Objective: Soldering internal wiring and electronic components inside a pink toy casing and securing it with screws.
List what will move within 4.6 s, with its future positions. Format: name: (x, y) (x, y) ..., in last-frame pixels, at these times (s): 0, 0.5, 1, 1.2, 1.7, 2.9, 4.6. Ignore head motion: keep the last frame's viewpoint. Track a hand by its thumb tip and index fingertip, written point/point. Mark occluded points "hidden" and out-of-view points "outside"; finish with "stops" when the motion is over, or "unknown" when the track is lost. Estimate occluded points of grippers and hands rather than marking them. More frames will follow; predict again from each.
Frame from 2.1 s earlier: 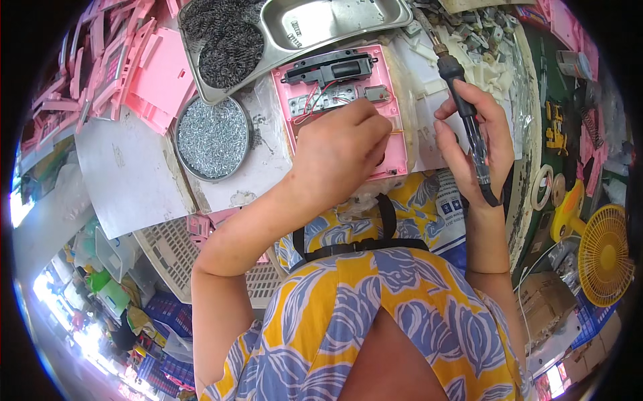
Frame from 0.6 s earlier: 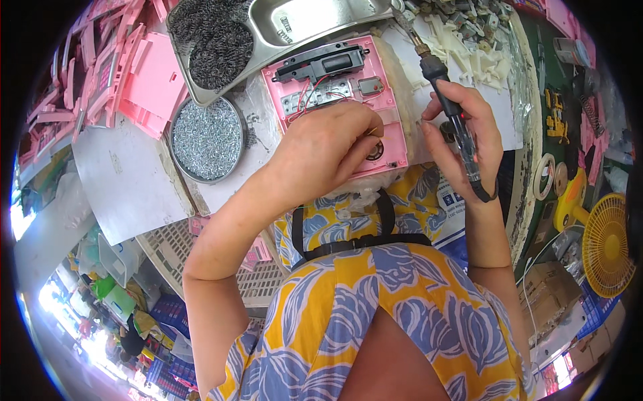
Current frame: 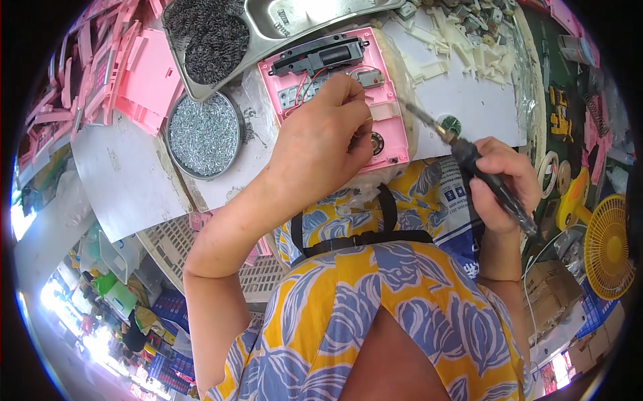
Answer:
black soldering iron: (470, 160) (449, 167) (480, 160) (487, 160) (486, 156) (478, 166) (608, 149)
left hand: (359, 137)/(359, 128) (362, 138)/(363, 127) (365, 136)/(364, 125) (364, 133)/(372, 122) (365, 132)/(373, 124) (362, 145)/(369, 134) (377, 126)/(381, 117)
right hand: (465, 178)/(476, 156) (450, 184)/(454, 166) (483, 182)/(490, 158) (488, 178)/(497, 154) (489, 177)/(498, 152) (482, 184)/(487, 159) (572, 134)/(572, 124)

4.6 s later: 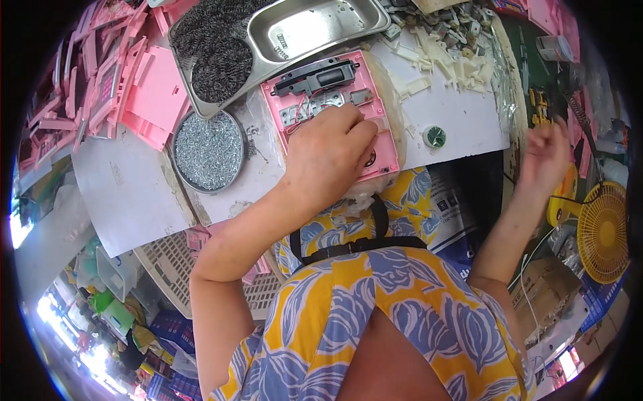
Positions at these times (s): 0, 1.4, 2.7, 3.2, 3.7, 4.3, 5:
black soldering iron: (589, 138) (458, 168) (502, 165) (613, 185) (577, 126) stops
left hand: (368, 140)/(370, 131) (358, 153)/(363, 141) (358, 155)/(364, 142) (356, 151)/(365, 141) (350, 160)/(352, 144) (356, 128)/(372, 109) (337, 117)/(353, 101)
right hand: (552, 130)/(551, 121) (458, 173)/(462, 156) (508, 171)/(513, 157) (604, 170)/(604, 172) (567, 144)/(564, 125) (378, 165)/(378, 143) (374, 99)/(386, 87)

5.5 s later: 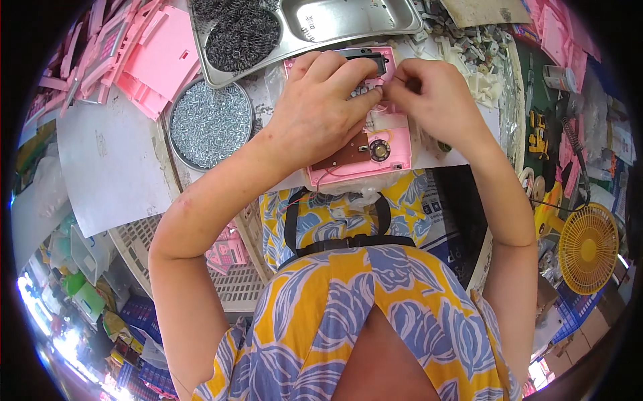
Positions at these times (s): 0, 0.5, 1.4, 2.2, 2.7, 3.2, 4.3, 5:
pink plastic back cover: hidden hidden hidden hidden hidden (577, 87) (372, 101) (347, 114)
left hand: (359, 113)/(382, 96) (359, 111)/(379, 96) (343, 138)/(368, 108) (311, 140)/(339, 111) (350, 167)/(379, 101) (352, 170)/(382, 108) (357, 154)/(301, 74) (322, 166)/(287, 113)
right hand: (391, 87)/(400, 91) (396, 91)/(401, 87) (393, 94)/(405, 93) (566, 49)/(569, 46) unknown

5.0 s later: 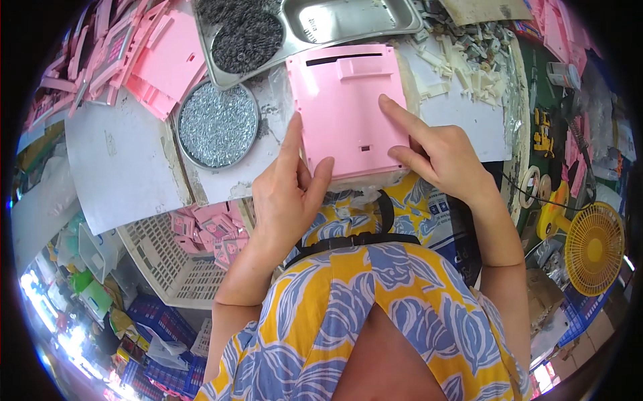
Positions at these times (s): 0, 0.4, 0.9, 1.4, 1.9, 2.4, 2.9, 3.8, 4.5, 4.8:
gray electric screwdriver: hidden hidden hidden hidden (556, 123) (534, 146) (537, 126) (532, 243) (577, 204) (576, 195)
left hand: (326, 164)/(292, 112) (331, 176)/(302, 128) (234, 130)/(224, 126) (215, 109)/(208, 121) (323, 140)/(312, 142) (341, 149)/(338, 143) (229, 116)/(221, 114) (353, 159)/(349, 150) (382, 172)/(365, 172) (388, 163)/(381, 155)
right hand: (393, 153)/(384, 100) (397, 149)/(380, 100) (446, 88)/(438, 51) unknown

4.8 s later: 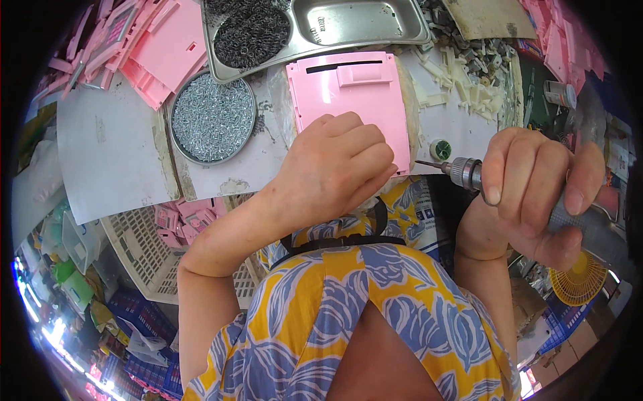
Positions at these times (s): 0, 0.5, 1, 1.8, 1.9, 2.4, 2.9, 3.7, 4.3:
gray electric screwdriver: (568, 213) (565, 239) (560, 230) (549, 121) (570, 172) (568, 131) (520, 38) (535, 132) outside
left hand: (385, 169)/(380, 161) (391, 185)/(394, 172) (396, 186)/(385, 179) (380, 145)/(377, 138) (383, 144)/(382, 136) (333, 113)/(328, 99) (218, 105)/(217, 106) (326, 143)/(319, 134) (225, 108)/(218, 117)
right hand: (565, 264)/(573, 208) (545, 308)/(563, 244) (529, 265)/(542, 201) (477, 130)/(486, 99) (554, 179)/(542, 123) (540, 96)/(531, 69) (445, 14)/(446, 15) (490, 160)/(459, 68) (285, 10)/(300, 7)

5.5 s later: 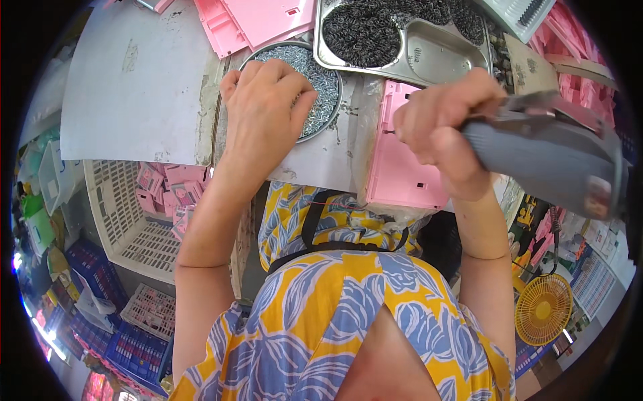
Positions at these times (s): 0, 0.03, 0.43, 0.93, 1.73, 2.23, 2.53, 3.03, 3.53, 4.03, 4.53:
pink toy casing with electronics: hidden hidden hidden hidden hidden (336, 202) (171, 252) hidden hidden hidden hidden
pink plastic back cover: (404, 155) (404, 155) (404, 155) (404, 155) (418, 138) (340, 198) (171, 252) hidden hidden hidden hidden
gray electric screwdriver: (532, 150) (526, 152) (549, 167) (554, 255) (495, 291) (591, 279) (608, 241) (604, 192) (605, 180) hidden hidden
pink toy casing with electronics: hidden hidden hidden hidden hidden hidden hidden outside outside hidden (466, 173)
left hand: (311, 94)/(304, 94) (310, 89)/(302, 91) (353, 135)/(346, 129) (378, 182)/(383, 174) (384, 158)/(401, 145) (327, 159)/(323, 108) (151, 202)/(143, 197) outside outside unknown
right hand: (429, 130)/(448, 116) (417, 131)/(442, 119) (501, 170)/(499, 127) (523, 285)/(525, 225) (413, 273)/(428, 235) (589, 308)/(596, 276) (589, 242)/(591, 192) (578, 194)/(584, 136) (573, 176)/(582, 127) (472, 162)/(445, 117) (464, 150)/(458, 135)

